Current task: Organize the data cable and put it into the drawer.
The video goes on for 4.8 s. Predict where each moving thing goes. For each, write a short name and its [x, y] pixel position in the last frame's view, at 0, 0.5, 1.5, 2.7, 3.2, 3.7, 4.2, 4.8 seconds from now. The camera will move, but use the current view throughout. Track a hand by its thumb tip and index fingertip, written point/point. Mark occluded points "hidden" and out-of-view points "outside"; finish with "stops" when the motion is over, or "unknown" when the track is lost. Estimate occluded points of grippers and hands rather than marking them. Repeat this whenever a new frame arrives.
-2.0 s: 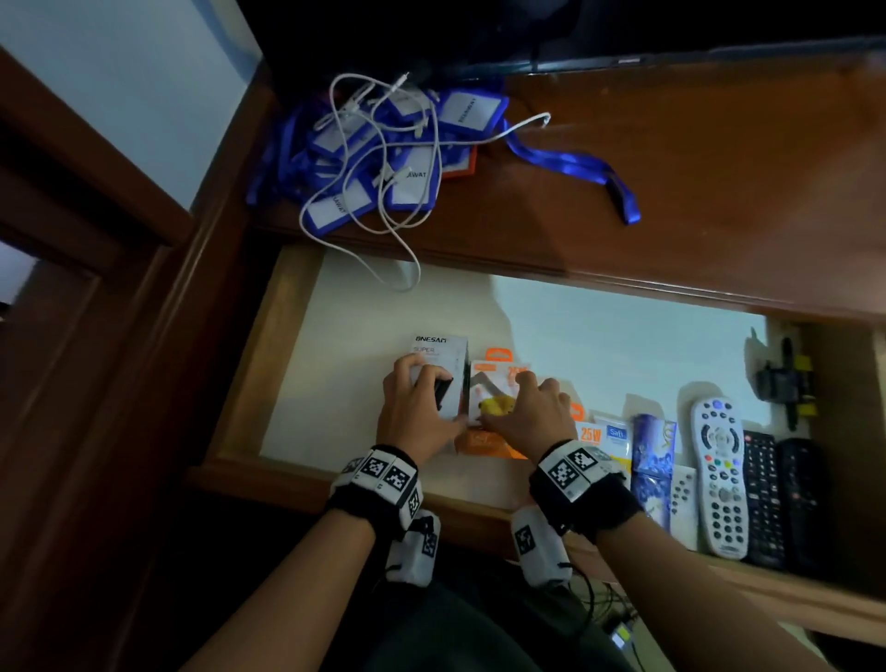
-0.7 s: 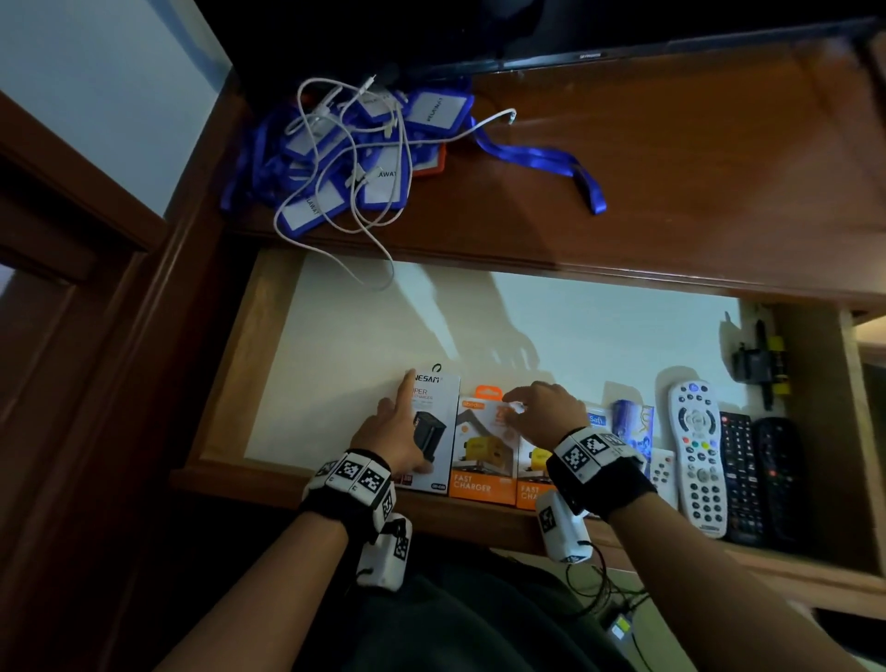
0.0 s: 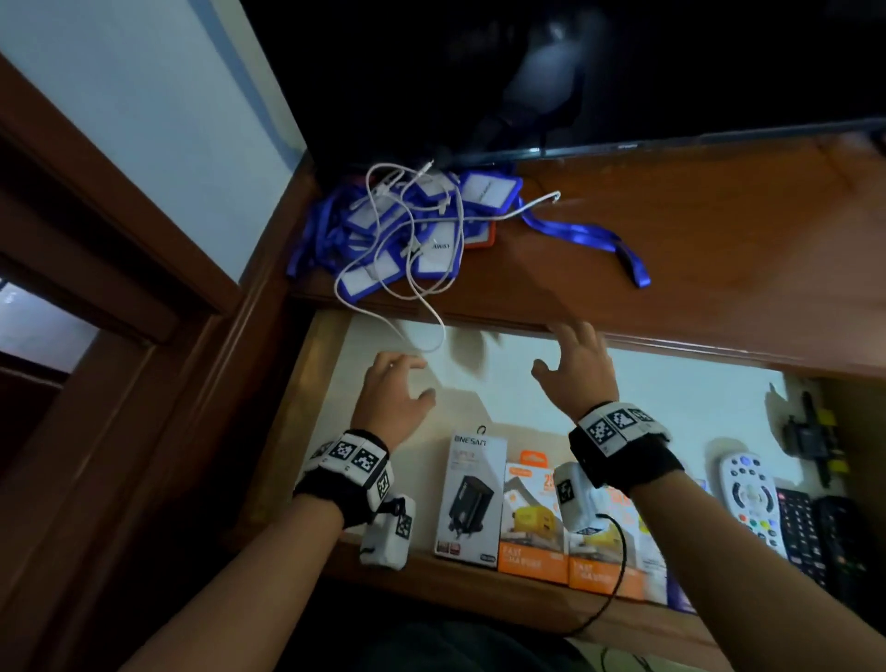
long white data cable: [395, 270] [404, 267] [372, 89] outside [595, 51] [538, 4] [480, 23] [477, 190]
left hand: [428, 393]/[423, 366] [431, 294]/[408, 298] outside outside [357, 186]/[358, 205] outside outside [419, 225]/[404, 232]
right hand: [539, 363]/[553, 326] [523, 365]/[542, 309] [514, 325]/[529, 309] outside/[489, 10] outside/[796, 58] [701, 218]/[686, 247] [605, 262]/[602, 255] [500, 183]/[491, 208]

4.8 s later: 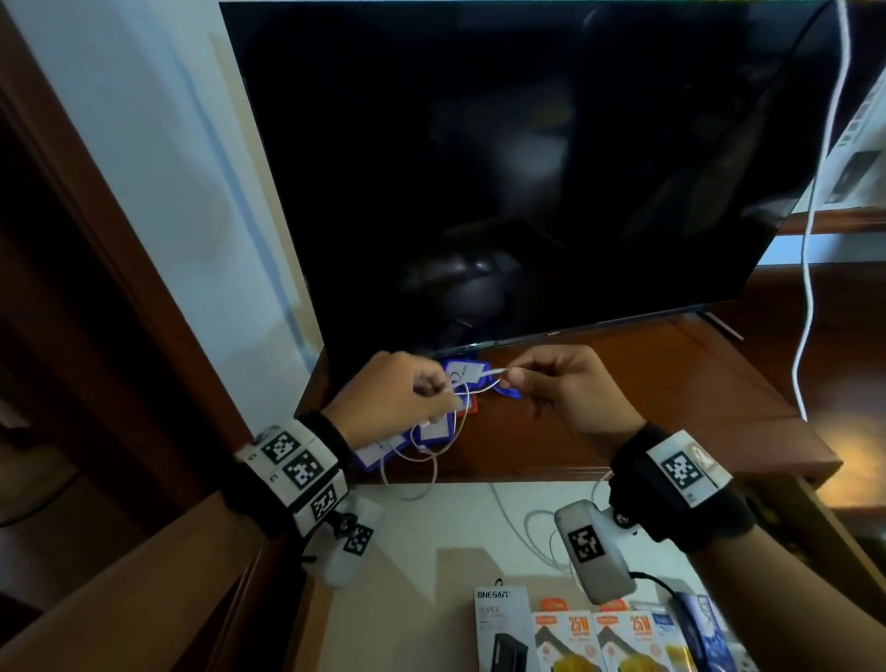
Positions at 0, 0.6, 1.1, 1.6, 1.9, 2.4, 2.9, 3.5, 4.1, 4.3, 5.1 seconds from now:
long white data cable: [487, 374] [501, 393] [465, 419] [497, 417] [479, 437] [483, 454] [478, 421] [444, 466] [466, 452] [474, 450] [454, 419]
left hand: [464, 397]/[453, 403] [390, 436]/[396, 452] [464, 416]/[470, 449] [415, 473]/[414, 494] [414, 430]/[421, 457] [445, 480]/[416, 501] [372, 414]/[395, 430] [426, 412]/[438, 438] [460, 406]/[464, 452] [463, 414]/[464, 448] [418, 395]/[407, 418]
right hand: [510, 370]/[508, 383] [612, 355]/[606, 366] [468, 435]/[464, 389] [550, 405]/[555, 404] [505, 459]/[525, 397] [514, 459]/[530, 452] [540, 453]/[558, 459] [476, 472]/[473, 493] [472, 433]/[464, 449] [486, 424]/[477, 448] [515, 447]/[527, 447]

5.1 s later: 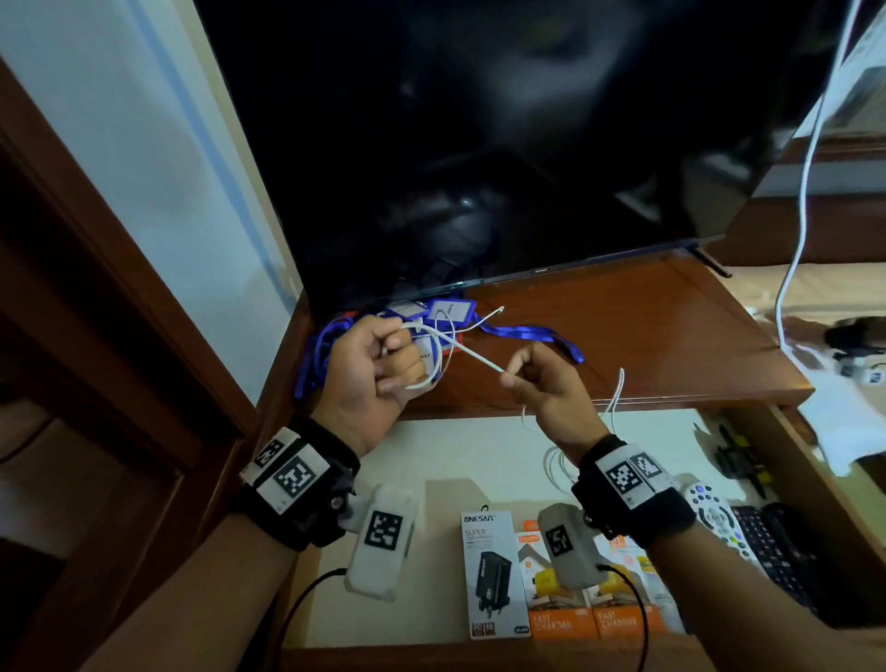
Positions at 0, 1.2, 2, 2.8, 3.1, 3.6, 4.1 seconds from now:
long white data cable: [438, 349] [415, 327] [453, 361] [408, 308] [419, 323] [449, 371] [456, 382]
left hand: [398, 325]/[387, 348] [360, 278]/[388, 292] [438, 333]/[458, 370] [369, 298]/[394, 309] [390, 298]/[412, 332] [442, 348]/[454, 380] [441, 344]/[439, 381]
right hand: [500, 378]/[512, 377] [474, 395]/[476, 410] [502, 310]/[500, 340] [486, 385]/[495, 395] [443, 420]/[450, 440] [472, 344]/[479, 372] [462, 347]/[459, 381]

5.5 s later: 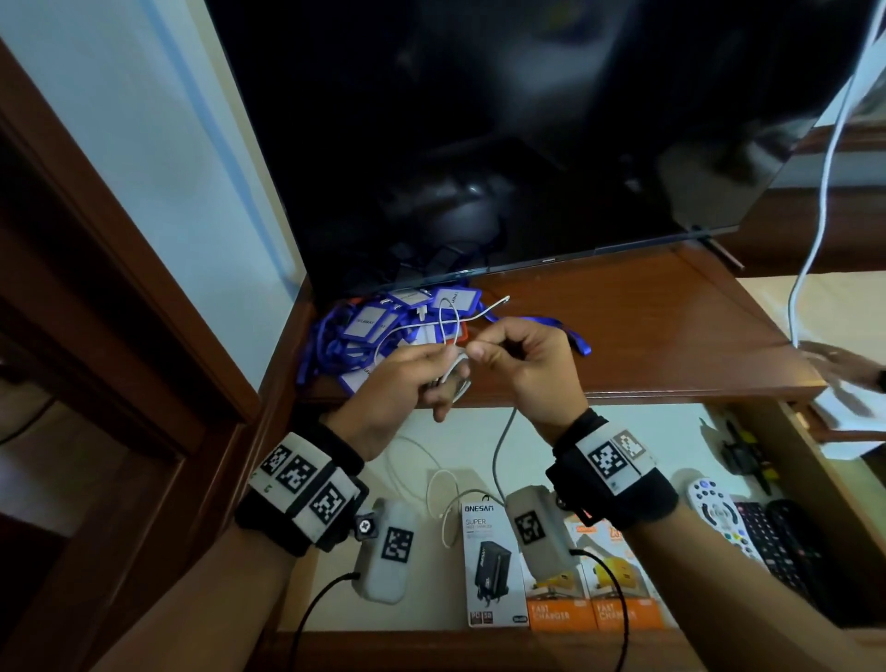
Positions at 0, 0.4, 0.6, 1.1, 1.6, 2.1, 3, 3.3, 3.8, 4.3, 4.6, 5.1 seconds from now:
long white data cable: [455, 371] [430, 340] [383, 308] [394, 344] [425, 363] [428, 370] [373, 330] [406, 354] [413, 350] [369, 317] [384, 334] [419, 378]
left hand: [453, 344]/[467, 379] [400, 310]/[413, 340] [353, 289]/[365, 311] [390, 310]/[404, 346] [418, 335]/[430, 372] [414, 345]/[399, 379] [370, 320]/[387, 346] [406, 348]/[421, 375] [390, 329]/[406, 358] [338, 296]/[345, 330] [383, 314]/[398, 345] [424, 351]/[444, 392]
right hand: [467, 345]/[475, 352] [475, 363]/[487, 372] [464, 376]/[480, 383] [422, 382]/[420, 398] [441, 336]/[446, 348] [444, 351]/[452, 363] [414, 388]/[414, 397] [443, 352]/[442, 360] [451, 362]/[462, 365] [450, 369]/[456, 377] [424, 379]/[425, 390] [426, 361]/[459, 356]

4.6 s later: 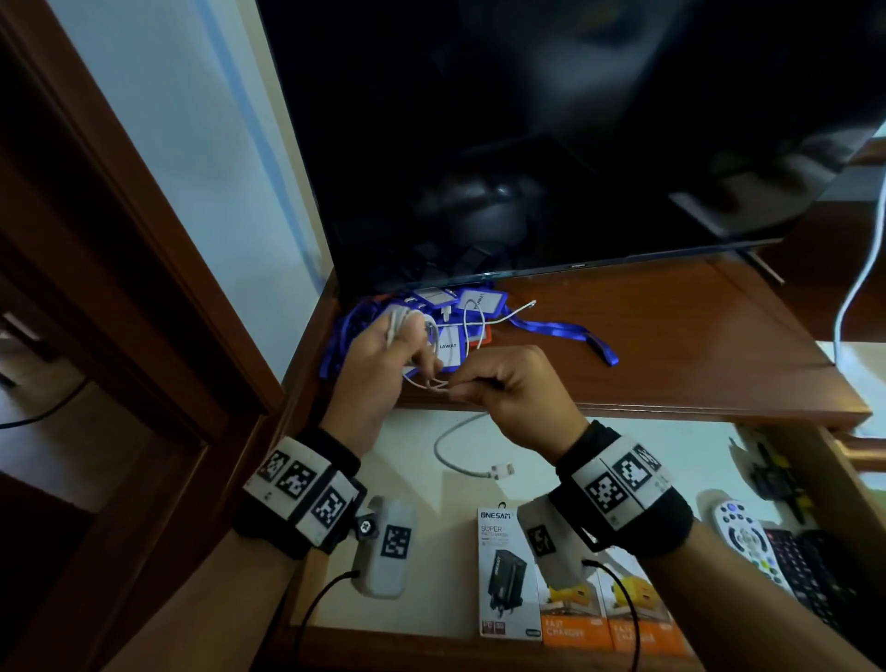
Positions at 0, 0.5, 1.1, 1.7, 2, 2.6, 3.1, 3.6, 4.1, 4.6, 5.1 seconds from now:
long white data cable: [414, 335] [448, 382] [411, 329] [423, 360] [437, 391] [446, 397] [450, 397] [452, 399] [458, 424] [457, 399] [457, 400]
left hand: [414, 315]/[427, 347] [455, 354]/[472, 398] [386, 309]/[396, 341] [433, 357]/[435, 381] [450, 364]/[447, 404] [449, 348]/[449, 360] [456, 405]/[456, 359] [450, 411]/[451, 373] [455, 432]/[465, 391] [459, 404]/[462, 370] [459, 403]/[457, 374]
right hand: [453, 383]/[453, 394] [455, 365]/[489, 361] [492, 383]/[508, 391] [440, 401]/[442, 408] [444, 383]/[467, 368] [442, 389]/[448, 391] [451, 388]/[458, 399] [457, 401]/[463, 383] [478, 399]/[476, 397] [465, 408]/[465, 397] [465, 409]/[476, 370]

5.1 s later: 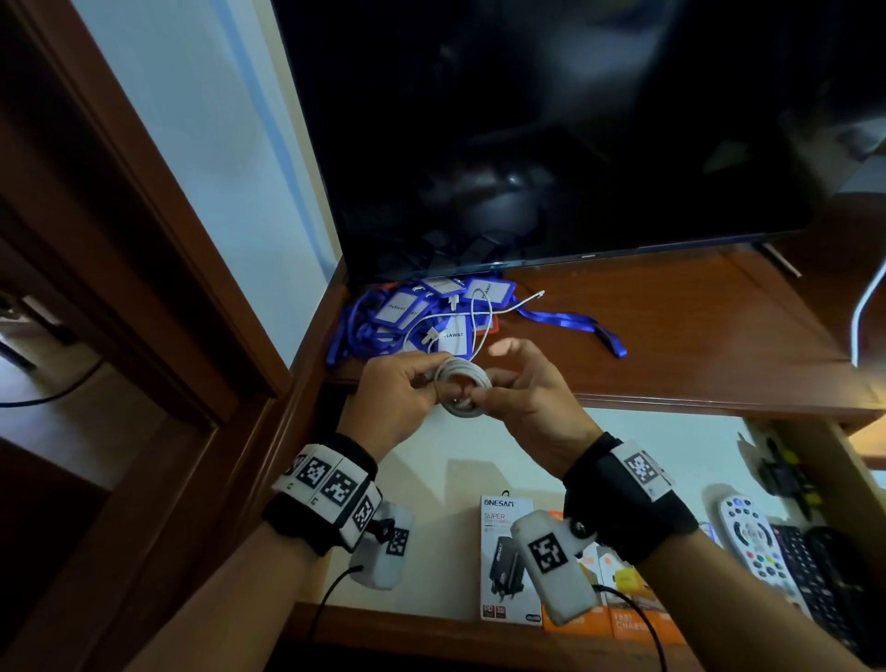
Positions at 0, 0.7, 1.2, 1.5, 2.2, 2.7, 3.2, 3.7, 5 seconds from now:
long white data cable: [462, 387] [440, 382] [440, 396] [430, 379] [446, 377] [447, 372] [442, 379] [433, 395] [423, 424]
left hand: [464, 389]/[462, 361] [443, 379]/[431, 358] [435, 391]/[426, 374] [432, 379]/[428, 354] [441, 374]/[441, 373] [440, 370]/[443, 367] [441, 376]/[444, 382] [438, 390]/[447, 396] [426, 392]/[436, 413]
right hand: [469, 395]/[481, 357] [455, 396]/[468, 407] [466, 401]/[465, 405] [468, 387]/[477, 402] [463, 379]/[465, 388] [457, 387]/[447, 392] [451, 388]/[443, 398] [444, 401]/[451, 382] [431, 418]/[432, 416]

